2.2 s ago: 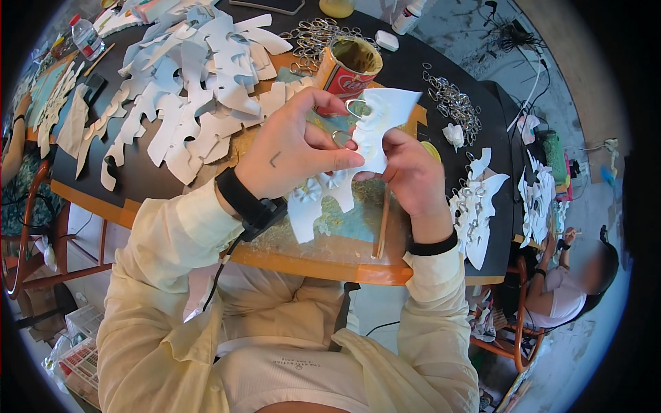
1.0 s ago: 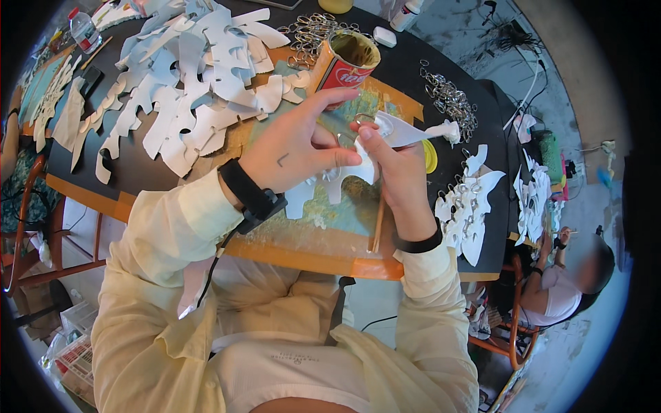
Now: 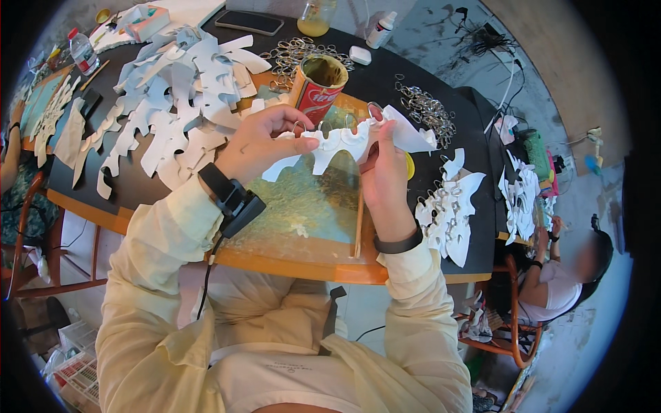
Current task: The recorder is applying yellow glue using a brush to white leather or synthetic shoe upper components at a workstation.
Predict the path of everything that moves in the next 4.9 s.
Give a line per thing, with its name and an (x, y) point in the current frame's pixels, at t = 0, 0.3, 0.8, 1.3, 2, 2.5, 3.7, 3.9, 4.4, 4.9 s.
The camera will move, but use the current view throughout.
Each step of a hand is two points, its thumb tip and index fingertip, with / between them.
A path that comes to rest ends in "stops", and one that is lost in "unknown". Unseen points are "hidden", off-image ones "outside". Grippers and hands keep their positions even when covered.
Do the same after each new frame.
white leather piece with metal rings: (346, 141) (342, 135) (345, 137) (366, 143) (453, 213) stops
long wooden glue brush: (360, 206) (360, 206) (360, 206) (360, 206) (360, 206) (360, 206) (360, 206) (375, 170) (459, 159) (510, 154)
left hand: (313, 142)/(309, 126) (312, 143)/(300, 114) (310, 148)/(306, 112) (317, 153)/(317, 117) (247, 94)/(249, 83) (173, 62)/(173, 48) (282, 176)/(273, 178) (269, 173)/(265, 174) stops
right hand: (392, 121)/(368, 110) (343, 135)/(334, 130) (330, 145)/(340, 122) (347, 144)/(359, 129) (468, 206)/(484, 193) (447, 201)/(441, 191) (351, 216)/(368, 179) (367, 207)/(372, 181) (438, 214)/(444, 202) (558, 199)/(547, 181)

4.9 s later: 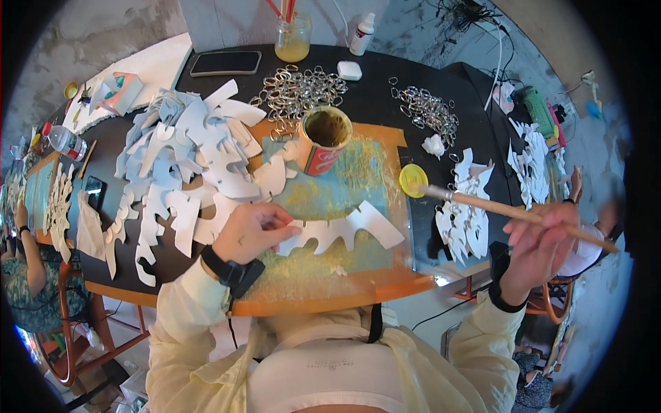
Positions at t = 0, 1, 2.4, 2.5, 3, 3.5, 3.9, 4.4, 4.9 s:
long wooden glue brush: (511, 214) (390, 72) (528, 187) (523, 199) (381, 290) (364, 291) (364, 291) (368, 286) (367, 281)
right hand: (555, 234)/(548, 210) (411, 58)/(402, 68) (542, 210)/(532, 184) (540, 227)/(529, 202) (401, 302)/(405, 283) (384, 302)/(389, 286) (383, 301)/(386, 288) (391, 295)/(391, 283) (395, 287)/(394, 280)

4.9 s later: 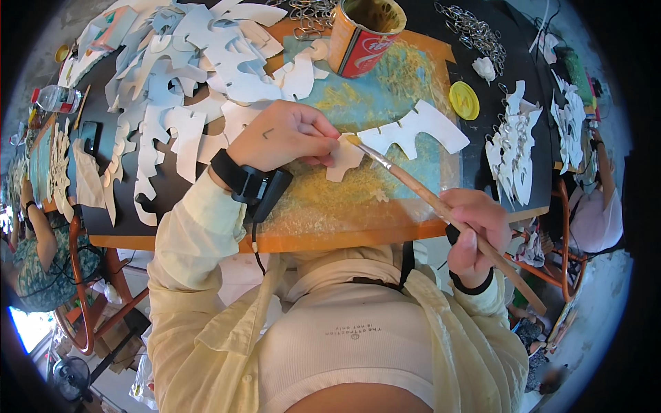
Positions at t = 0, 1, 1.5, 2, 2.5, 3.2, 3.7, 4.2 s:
long wooden glue brush: (447, 214) (461, 208) (464, 205) (482, 158) (461, 195) (474, 188) (467, 166) (465, 159)
left hand: (333, 143)/(332, 143) (334, 142)/(331, 143) (334, 143)/(332, 143) (331, 144)/(325, 145) (321, 155)/(315, 153) stops
right hand: (457, 226)/(456, 216) (468, 215)/(464, 203) (486, 204)/(471, 199) (527, 165)/(511, 158) (471, 201)/(464, 188) (485, 187)/(470, 181) (490, 159)/(468, 157) (488, 146)/(466, 153)

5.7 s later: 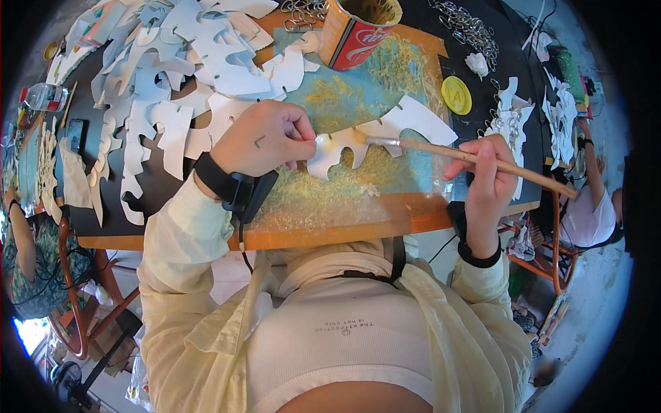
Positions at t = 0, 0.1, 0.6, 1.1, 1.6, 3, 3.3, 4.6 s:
long wooden glue brush: (467, 157) (471, 156) (473, 148) (470, 152) (476, 156) (453, 161) (452, 166) (428, 200)
right hand: (488, 142)/(466, 148) (495, 141)/(472, 148) (492, 131)/(469, 141) (492, 143)/(471, 145) (512, 166)/(492, 152) (480, 153)/(456, 155) (471, 155)/(448, 160) (440, 210)/(430, 202)

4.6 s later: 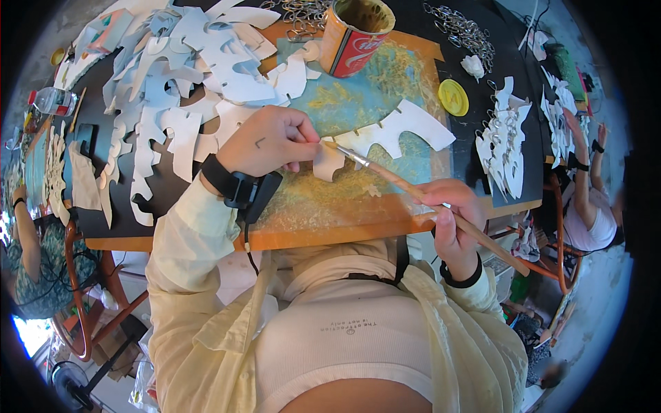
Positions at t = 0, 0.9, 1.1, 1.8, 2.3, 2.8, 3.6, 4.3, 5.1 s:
long wooden glue brush: (426, 197) (430, 179) (435, 197) (452, 184) (446, 167) (496, 151) (513, 161) outside (501, 7)
left hand: (317, 149)/(313, 148) (318, 150)/(312, 150) (319, 149)/(312, 150) (318, 151)/(312, 150) (321, 152)/(316, 153) (323, 142)/(317, 143) (314, 121)/(311, 119) (318, 133)/(321, 123) (306, 140)/(322, 128)
right hand: (437, 207)/(429, 200) (437, 197)/(434, 183) (443, 206)/(434, 190) (473, 185)/(450, 179) (478, 161)/(454, 163) (510, 153)/(490, 132) (537, 160)/(518, 149) outside/(394, 1) outside/(489, 3)

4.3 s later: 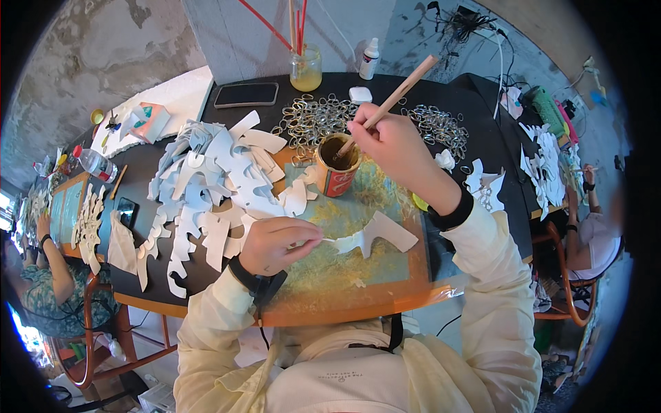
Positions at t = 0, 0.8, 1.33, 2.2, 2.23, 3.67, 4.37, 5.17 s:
white notched leather piece: (356, 241) (361, 238) (356, 237) (355, 249) (354, 249) (355, 248) (355, 256) (343, 260)
long wooden glue brush: (382, 112) (446, 111) (456, 259) (415, 281) (415, 282) (421, 280) (412, 286) (396, 290)
left hand: (314, 241)/(316, 234) (305, 247)/(315, 239) (298, 250)/(312, 243) (301, 259)/(310, 255) (301, 260)/(310, 256) (303, 261)/(312, 257) (301, 261)/(310, 258) (303, 256)/(305, 253)
right hand: (355, 126)/(363, 134) (443, 94)/(437, 111) (469, 254)/(459, 247) (435, 281)/(424, 278) (431, 280)/(420, 277) (435, 277)/(423, 272) (430, 288)/(419, 279) (411, 290)/(402, 286)

